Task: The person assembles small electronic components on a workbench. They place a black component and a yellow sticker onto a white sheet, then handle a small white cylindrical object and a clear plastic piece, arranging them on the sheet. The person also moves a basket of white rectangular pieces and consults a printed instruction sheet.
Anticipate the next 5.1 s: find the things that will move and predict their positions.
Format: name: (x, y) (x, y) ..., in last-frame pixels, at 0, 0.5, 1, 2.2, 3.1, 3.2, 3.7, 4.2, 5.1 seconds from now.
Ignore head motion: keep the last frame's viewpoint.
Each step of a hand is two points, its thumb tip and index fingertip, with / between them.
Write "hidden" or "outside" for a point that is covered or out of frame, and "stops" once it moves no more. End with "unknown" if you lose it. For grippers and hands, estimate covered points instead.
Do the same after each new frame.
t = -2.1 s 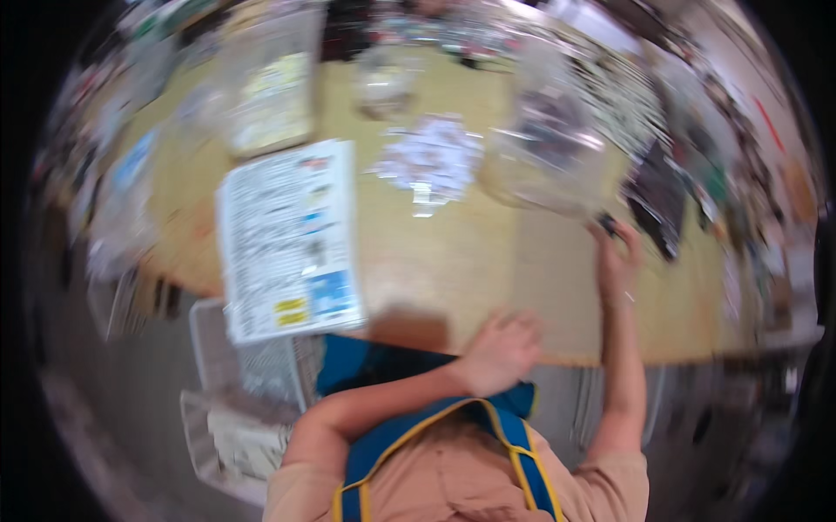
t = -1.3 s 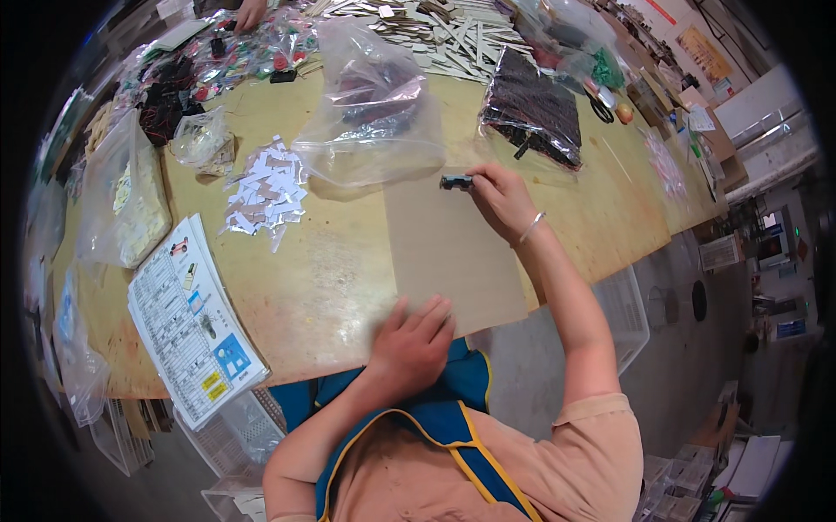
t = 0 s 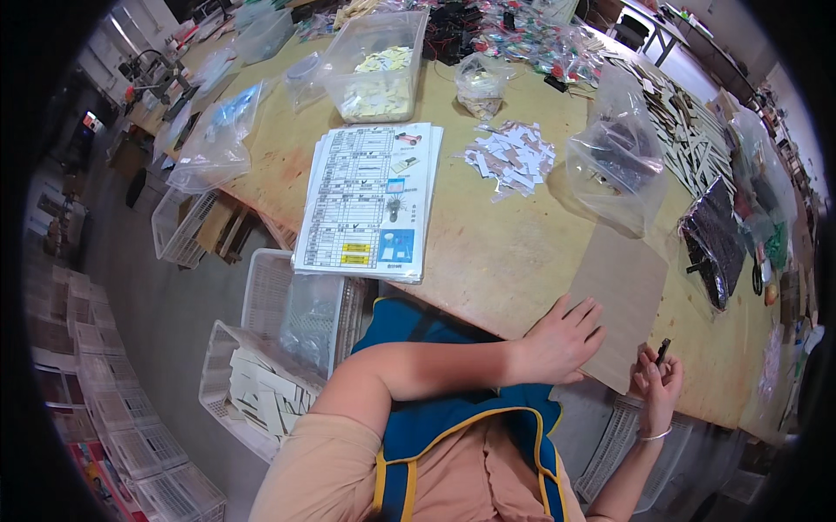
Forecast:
black battery holder with wires: (662, 352) (719, 390) (656, 274) (631, 251) (638, 253) stops
white sheet with brown back: (617, 307) (653, 324) (589, 318) (622, 313) stops
left hand: (577, 376)/(601, 328) (595, 371)/(616, 345) (576, 415)/(572, 419) (582, 385)/(615, 347) (422, 331)/(423, 324) (373, 327)/(371, 319) (301, 363)/(299, 359) (292, 387)/(276, 391) (284, 386)/(271, 396)
right hand: (653, 361)/(661, 354) (708, 394)/(712, 387) (653, 289)/(663, 276) (636, 267)/(641, 254) (560, 340)/(556, 330) (508, 321)/(501, 311) (470, 270)/(462, 252) (476, 272)/(475, 257) (457, 282)/(455, 267)

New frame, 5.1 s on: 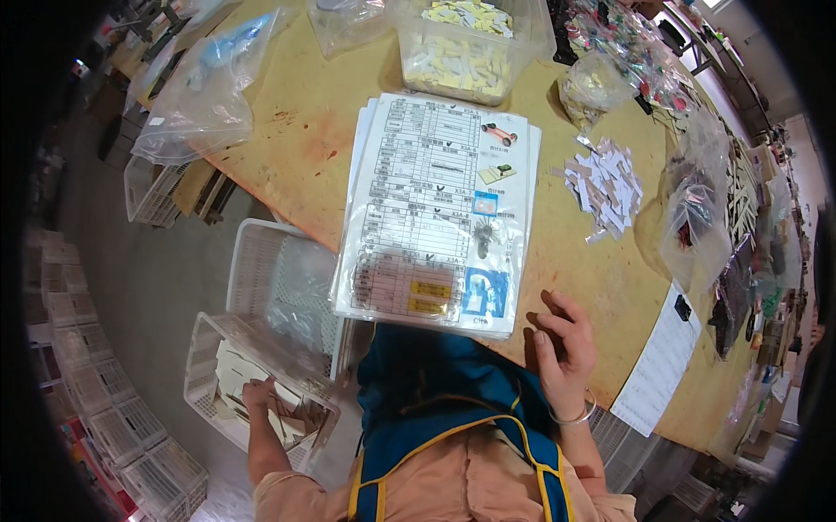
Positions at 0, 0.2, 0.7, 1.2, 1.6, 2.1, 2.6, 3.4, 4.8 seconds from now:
cream rectangular board: hidden hidden hidden (473, 393) (603, 318) (571, 311) (569, 304) stops
left hand: (277, 379)/(261, 387) (265, 377)/(255, 386) (188, 379)/(184, 371) (455, 413)/(430, 361) (401, 277)/(403, 243) (389, 210)/(402, 183) (391, 212)/(401, 182) (391, 217)/(403, 187) (395, 216)/(406, 189)
right hand: (537, 333)/(540, 318) (538, 333)/(541, 318) (540, 332)/(542, 318) (505, 404)/(508, 386) (602, 360)/(621, 352) (582, 343)/(600, 330) (656, 192)/(658, 168) (596, 84)/(593, 83) (614, 73)/(615, 66)

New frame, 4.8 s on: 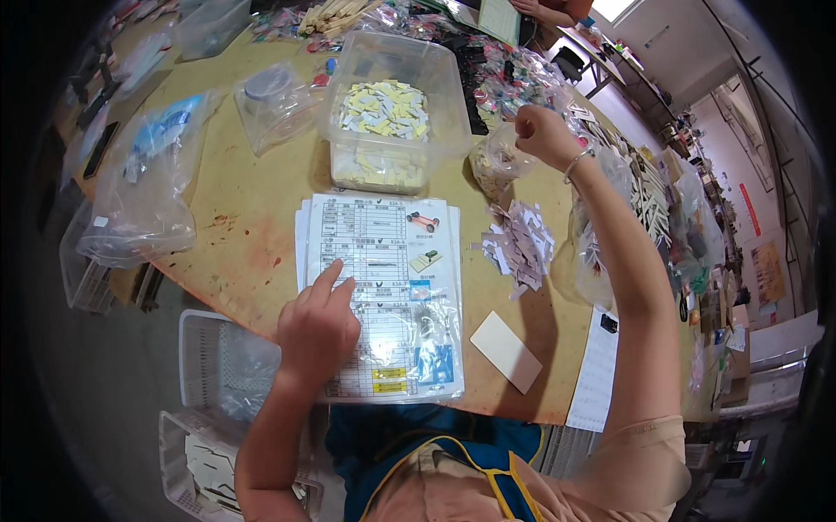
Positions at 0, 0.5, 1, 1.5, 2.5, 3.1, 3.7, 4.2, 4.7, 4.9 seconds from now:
long yellow sticker: hidden hidden hidden (536, 88) (591, 335) (596, 336) stops
left hand: (342, 311)/(347, 285) (339, 312)/(349, 287) (346, 313)/(352, 287) (335, 307)/(339, 281) (295, 283)/(304, 259) (293, 282)/(303, 259) (294, 283)/(304, 260) (294, 283)/(304, 260) (295, 288)/(304, 263) (312, 296)/(321, 272)
right hand: (520, 138)/(522, 131) (403, 119)/(400, 116) (399, 140)/(403, 139) (550, 87)/(539, 96) (603, 340)/(601, 331) (598, 351)/(593, 347) (595, 342)/(594, 336) (595, 341)/(595, 339) (606, 346)/(609, 341) (632, 365)/(634, 358)

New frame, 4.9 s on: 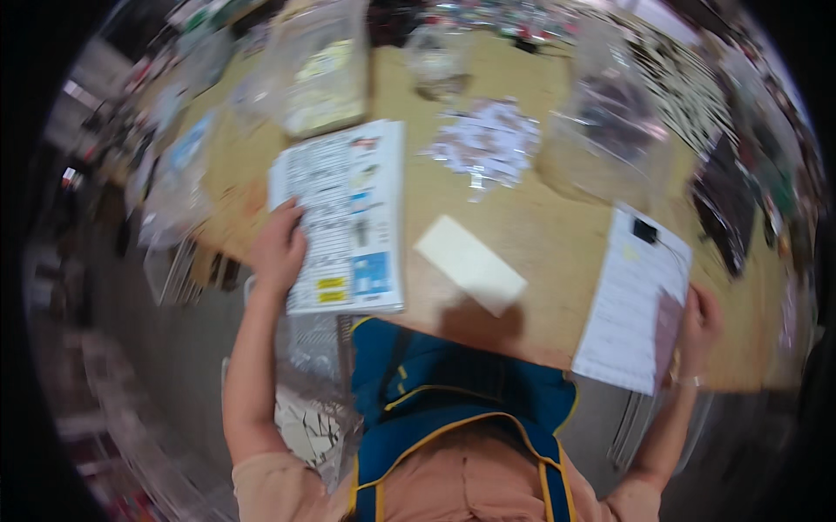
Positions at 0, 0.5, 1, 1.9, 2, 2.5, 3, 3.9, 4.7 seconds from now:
right hand: (692, 295)/(694, 285) (715, 327)/(710, 326) (718, 326)/(713, 326) (717, 328)/(713, 328) (717, 328)/(713, 328) (653, 134)/(647, 121) (539, 85)/(534, 82) (521, 172)/(521, 169) (513, 141)/(516, 137)

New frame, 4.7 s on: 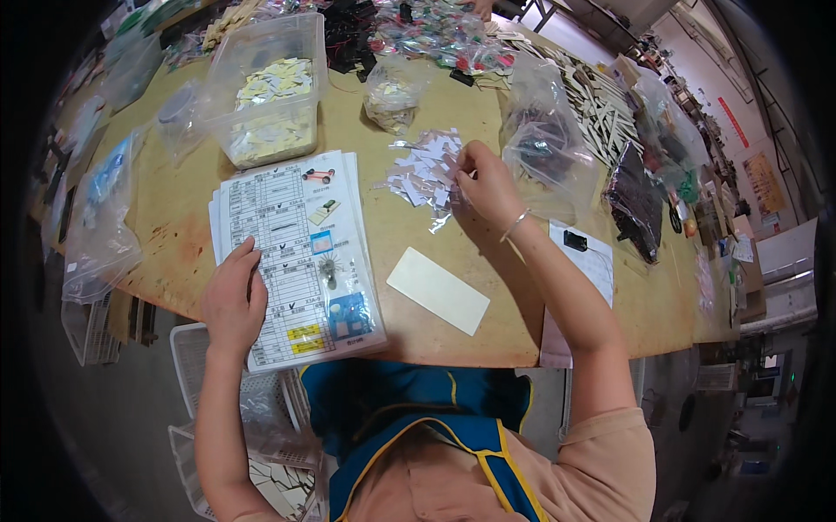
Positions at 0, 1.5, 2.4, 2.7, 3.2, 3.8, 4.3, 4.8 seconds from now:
small brown and white strip: hidden hidden hidden (437, 173) (464, 176) (569, 268) stops
small brown and white strip: hidden hidden hidden (440, 174) (468, 178) (573, 262) (585, 264) (585, 271)
left hand: (254, 275)/(256, 256) (253, 273)/(255, 256) (253, 273)/(255, 254) (254, 273)/(255, 255) (250, 273)/(252, 253) (235, 269)/(240, 248) (227, 267)/(231, 247) (227, 267)/(231, 246)
right hand: (459, 172)/(462, 168) (446, 179)/(449, 170) (446, 180)/(449, 170) (443, 180)/(444, 166) (462, 184)/(459, 172) (576, 274)/(575, 266) (589, 275)/(584, 268) (594, 281)/(591, 269)

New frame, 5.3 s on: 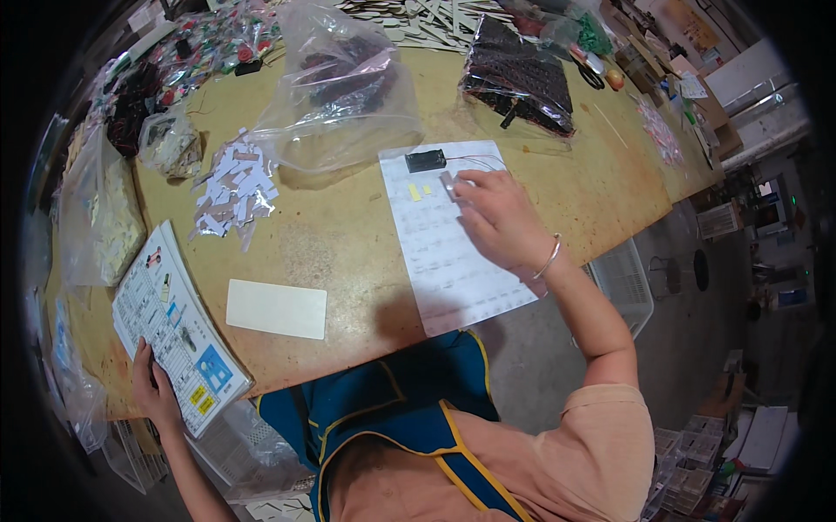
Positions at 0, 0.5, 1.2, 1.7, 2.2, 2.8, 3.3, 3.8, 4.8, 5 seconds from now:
right hand: (471, 215)/(461, 193) (475, 218)/(464, 202) (474, 219)/(464, 208) (483, 204)/(475, 195) (476, 207)/(467, 199) (474, 205)/(462, 196) (454, 203)/(449, 200) (459, 201)/(449, 197) (462, 207)/(453, 204) (459, 209)/(451, 207)

